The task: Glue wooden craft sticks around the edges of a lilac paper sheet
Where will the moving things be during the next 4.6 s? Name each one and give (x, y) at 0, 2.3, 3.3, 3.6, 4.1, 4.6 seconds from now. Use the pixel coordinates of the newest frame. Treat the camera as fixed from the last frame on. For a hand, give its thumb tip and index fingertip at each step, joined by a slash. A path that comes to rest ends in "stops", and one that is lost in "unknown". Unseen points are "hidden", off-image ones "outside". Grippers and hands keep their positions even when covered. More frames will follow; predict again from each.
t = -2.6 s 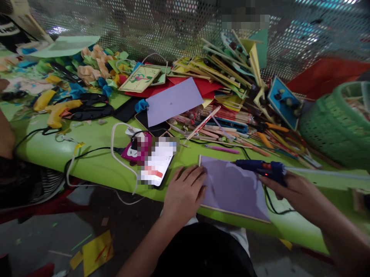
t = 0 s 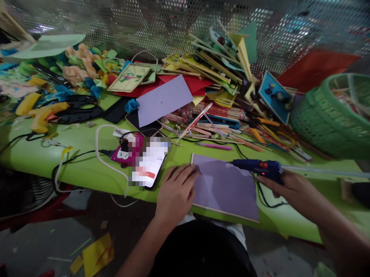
blue hot glue gun: (262, 167) hidden (270, 170) (276, 171) stops

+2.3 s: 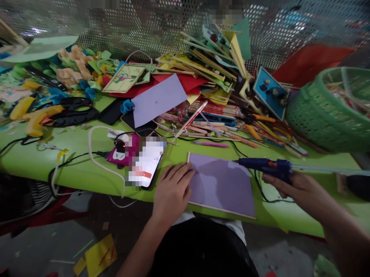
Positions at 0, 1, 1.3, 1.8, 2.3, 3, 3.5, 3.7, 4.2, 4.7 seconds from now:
blue hot glue gun: hidden (265, 166) (271, 167) (273, 168) (270, 168) (276, 170) (273, 170) (275, 171) (275, 170) (283, 173)

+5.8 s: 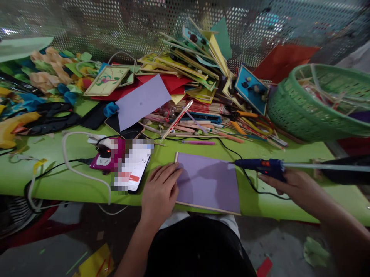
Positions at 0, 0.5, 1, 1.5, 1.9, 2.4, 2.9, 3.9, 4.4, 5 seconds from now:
blue hot glue gun: (265, 165) (266, 166) (270, 167) (270, 167) (287, 152) (273, 150) (273, 155) stops
thin wooden craft stick: hidden hidden hidden hidden hidden hidden hidden (202, 149) (202, 158) (203, 159)
left hand: (172, 180)/(183, 171) (172, 180)/(183, 170) (172, 180)/(184, 170) (171, 180)/(185, 170) (171, 179)/(182, 170) (174, 178)/(183, 170) (176, 178)/(185, 169) (175, 174)/(182, 164) stops
right hand: (258, 175)/(279, 189) (259, 175)/(278, 189) (264, 176)/(284, 190) (264, 177)/(284, 192) (284, 157)/(285, 171) (277, 154)/(278, 162) (226, 146)/(222, 146) (221, 158)/(217, 155) (224, 160)/(217, 160) (222, 161)/(215, 160)

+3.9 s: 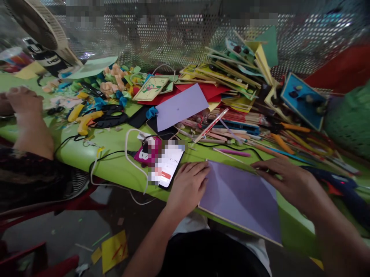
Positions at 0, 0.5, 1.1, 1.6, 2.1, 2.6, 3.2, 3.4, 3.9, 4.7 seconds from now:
thin wooden craft stick: (236, 158) (235, 167) (236, 168) (236, 167) (235, 166) (240, 167) (243, 169) (243, 169) (243, 169) (240, 170)
left hand: (205, 178)/(213, 170) (205, 178)/(213, 170) (204, 177)/(213, 169) (203, 176)/(213, 168) (204, 175)/(213, 168) (204, 175)/(213, 167) (208, 168)/(214, 159) stops
right hand: (260, 171)/(253, 168) (263, 174)/(254, 172) (260, 175)/(250, 172) (261, 172)/(253, 174) (262, 172)/(253, 174) (285, 170)/(274, 168) (281, 185)/(268, 176) (279, 186)/(266, 175) (276, 188)/(263, 176) (275, 191)/(262, 178)

